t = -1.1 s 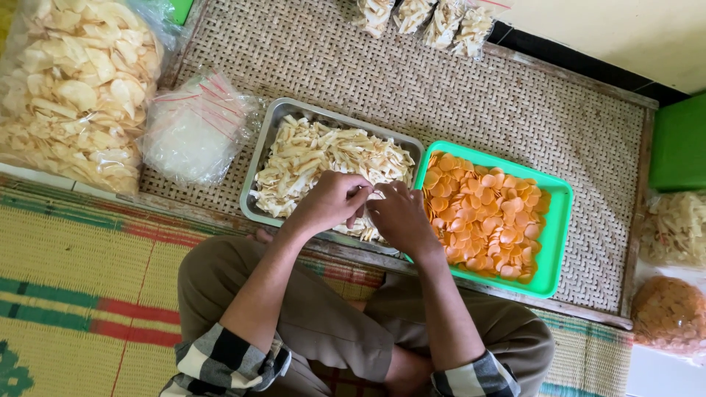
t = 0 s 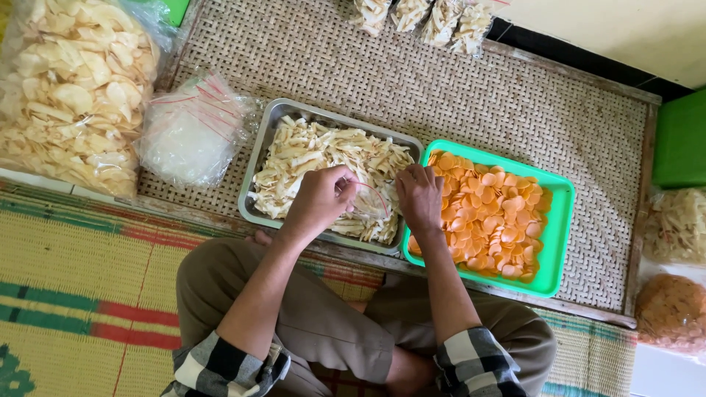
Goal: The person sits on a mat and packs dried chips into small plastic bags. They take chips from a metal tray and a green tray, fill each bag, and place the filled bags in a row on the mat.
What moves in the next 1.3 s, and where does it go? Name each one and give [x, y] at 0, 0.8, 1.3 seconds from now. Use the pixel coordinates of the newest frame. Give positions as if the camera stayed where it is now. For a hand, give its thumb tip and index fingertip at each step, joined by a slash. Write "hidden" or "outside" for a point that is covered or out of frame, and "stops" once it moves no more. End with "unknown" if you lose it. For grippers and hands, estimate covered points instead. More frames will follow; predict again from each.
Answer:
left hand: [357, 190]/[359, 189] [368, 189]/[372, 189] [379, 187]/[383, 189]
right hand: [397, 180]/[399, 176] [412, 190]/[408, 192] [403, 210]/[404, 211]

